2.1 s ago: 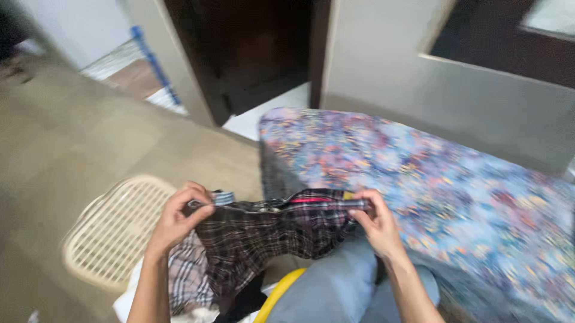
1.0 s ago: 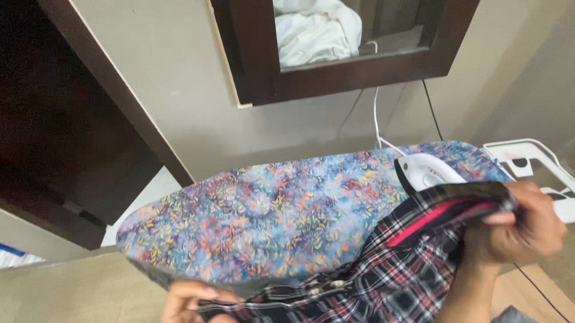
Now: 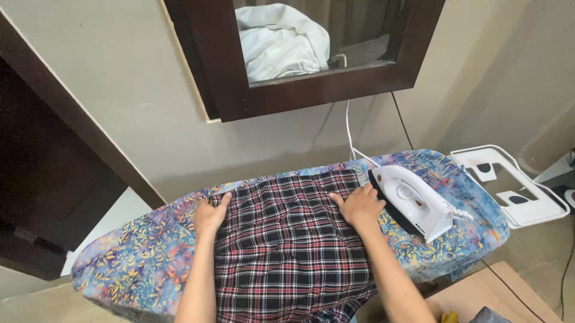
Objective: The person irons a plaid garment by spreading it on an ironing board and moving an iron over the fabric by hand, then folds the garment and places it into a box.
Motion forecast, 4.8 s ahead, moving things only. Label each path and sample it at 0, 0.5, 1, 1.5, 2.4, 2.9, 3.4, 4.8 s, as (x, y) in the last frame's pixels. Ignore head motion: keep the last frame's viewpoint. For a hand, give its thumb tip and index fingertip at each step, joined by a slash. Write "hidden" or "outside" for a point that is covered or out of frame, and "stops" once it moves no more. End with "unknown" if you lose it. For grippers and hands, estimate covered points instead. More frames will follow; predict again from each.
black and red plaid shorts: (292, 247) (293, 249) (308, 278) (303, 241) stops
white clothes iron: (411, 201) (411, 201) (411, 201) (411, 201) (389, 191) (273, 202) (357, 182) (349, 203)
left hand: (230, 195)/(207, 203) (199, 207)/(188, 210) (158, 215)/(143, 213) (248, 197)/(237, 185) (243, 197)/(230, 185) (232, 195)/(217, 183) unknown
right hand: (330, 192)/(359, 194) (372, 190)/(386, 198) (420, 160)/(466, 164) (322, 182)/(331, 163) (376, 172)/(393, 163) (250, 193)/(265, 184) (336, 163)/(357, 161) (328, 196)/(348, 187)

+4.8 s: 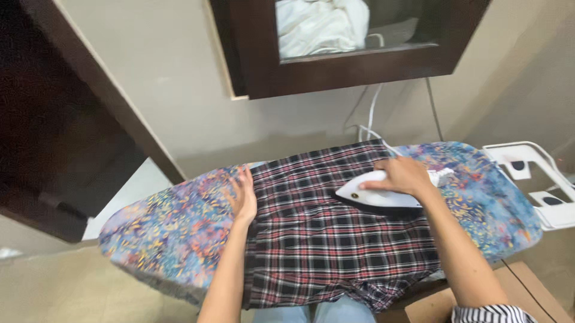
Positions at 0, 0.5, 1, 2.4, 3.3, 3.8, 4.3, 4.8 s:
black and red plaid shorts: (332, 229) (332, 229) (332, 229) (332, 229) (332, 229) (326, 226) (341, 206) (346, 208)
white clothes iron: (382, 193) (305, 196) (393, 179) (391, 169) (458, 197) (469, 202) stops
left hand: (246, 178)/(244, 168) (217, 181)/(228, 163) (272, 184)/(263, 172) (267, 183)/(259, 172) (266, 182)/(258, 170) (260, 183)/(243, 181) (247, 145)/(237, 143) (257, 171)/(239, 169)
right hand: (358, 184)/(378, 177) (281, 197)/(298, 182) (367, 168)/(388, 162) (365, 148)/(386, 152) (442, 165)/(466, 176) (378, 180)/(403, 182) (407, 139)/(423, 150) (434, 157)/(465, 147)

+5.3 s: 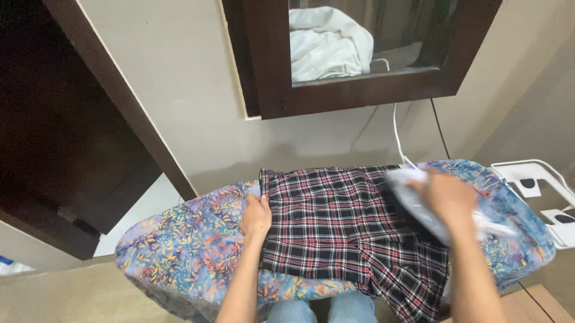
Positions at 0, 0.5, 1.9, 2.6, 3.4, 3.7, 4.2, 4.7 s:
white clothes iron: (431, 205) (320, 199) (397, 197) (312, 232) (405, 212) (313, 198) (387, 193) (366, 222)
left hand: (262, 196)/(258, 204) (260, 202)/(248, 202) (261, 202)/(249, 201) (239, 210)/(234, 210) (278, 214)/(273, 198) (273, 215)/(256, 198) (275, 213)/(267, 194) (248, 217)/(241, 194)
right hand: (408, 178)/(430, 179) (298, 188)/(308, 177) (377, 175)/(391, 170) (294, 235)/(295, 217) (388, 200)/(392, 190) (291, 193)/(298, 178) (362, 177)/(378, 171) (347, 220)/(350, 206)

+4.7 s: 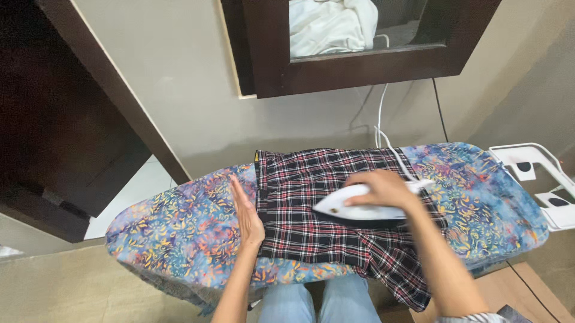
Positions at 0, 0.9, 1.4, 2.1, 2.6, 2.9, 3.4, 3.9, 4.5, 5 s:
black and red plaid shorts: (332, 224) (332, 224) (332, 224) (332, 224) (351, 211) (347, 213) (358, 180) (359, 190) (362, 205) (359, 198)
white clothes iron: (364, 205) (429, 200) (310, 197) (444, 185) (475, 191) (475, 191) (475, 191) (475, 191) (470, 190) (419, 170)
left hand: (243, 201)/(236, 177) (273, 199)/(271, 185) (257, 211)/(238, 187) (275, 198)/(270, 183) (272, 193)/(247, 187) (271, 185)/(254, 186) (262, 166)/(249, 172) (265, 187)/(245, 183) (260, 186)/(247, 190) (270, 180)/(261, 170)
right hand: (345, 203)/(348, 188) (409, 185)/(416, 176) (288, 198)/(293, 184) (421, 158)/(442, 157) (401, 185)/(425, 188) (394, 188)/(410, 190) (390, 142)/(410, 143) (376, 242)/(369, 206) (462, 162)/(487, 161) (402, 150)/(435, 154)

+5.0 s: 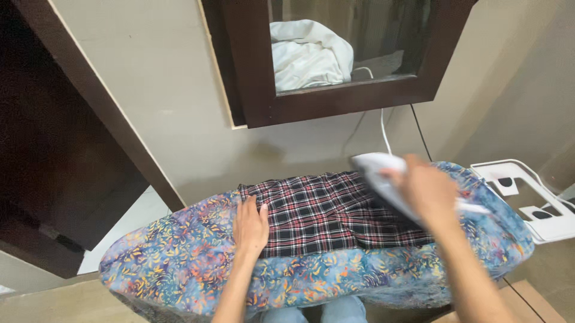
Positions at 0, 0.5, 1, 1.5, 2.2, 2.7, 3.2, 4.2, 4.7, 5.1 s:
white clothes iron: (400, 188) (335, 220) (363, 216) (368, 203) (299, 211) (344, 197) (398, 231) (395, 226) (319, 225) (314, 203)
left hand: (262, 204)/(254, 195) (265, 210)/(255, 201) (261, 212)/(255, 199) (262, 212)/(255, 200) (247, 217)/(234, 199) (252, 214)/(241, 196) (248, 215)/(242, 196) (267, 214)/(256, 203) (247, 218)/(233, 200) (254, 213)/(242, 196)
right hand: (382, 171)/(414, 173) (318, 207)/(332, 202) (347, 192)/(366, 195) (350, 185)/(365, 187) (283, 203)/(297, 195) (323, 182)/(340, 180) (383, 220)/(394, 215) (377, 207)/(394, 208) (302, 211)/(317, 206) (292, 192)/(308, 190)

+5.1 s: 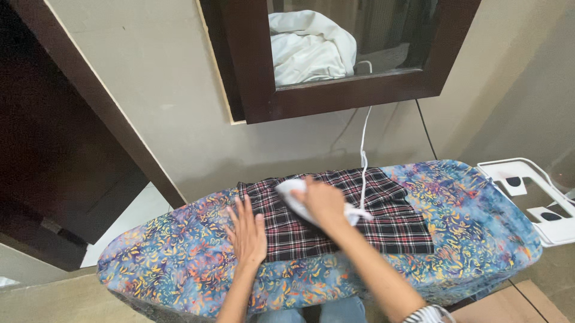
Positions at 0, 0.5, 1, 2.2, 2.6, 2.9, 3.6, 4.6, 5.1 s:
black and red plaid shorts: (323, 235) (323, 235) (323, 235) (323, 235) (323, 235) (323, 235) (323, 235) (323, 235) (334, 220)
white clothes iron: (314, 205) (387, 193) (279, 213) (280, 210) (357, 189) (387, 203) (321, 207) (475, 220) (475, 220)
left hand: (253, 214)/(241, 196) (256, 215)/(246, 198) (245, 223)/(221, 206) (238, 225)/(216, 209) (265, 217)/(257, 205) (253, 218)/(247, 200) (257, 218)/(252, 202) (261, 261)/(265, 231) (251, 209)/(252, 210)
right hand: (292, 193)/(308, 190) (368, 173)/(387, 176) (257, 207)/(272, 195) (256, 197)/(275, 193) (335, 170)/(353, 172) (373, 184)/(391, 183) (301, 205)/(315, 193) (400, 275)/(397, 214) (401, 246)/(388, 218)

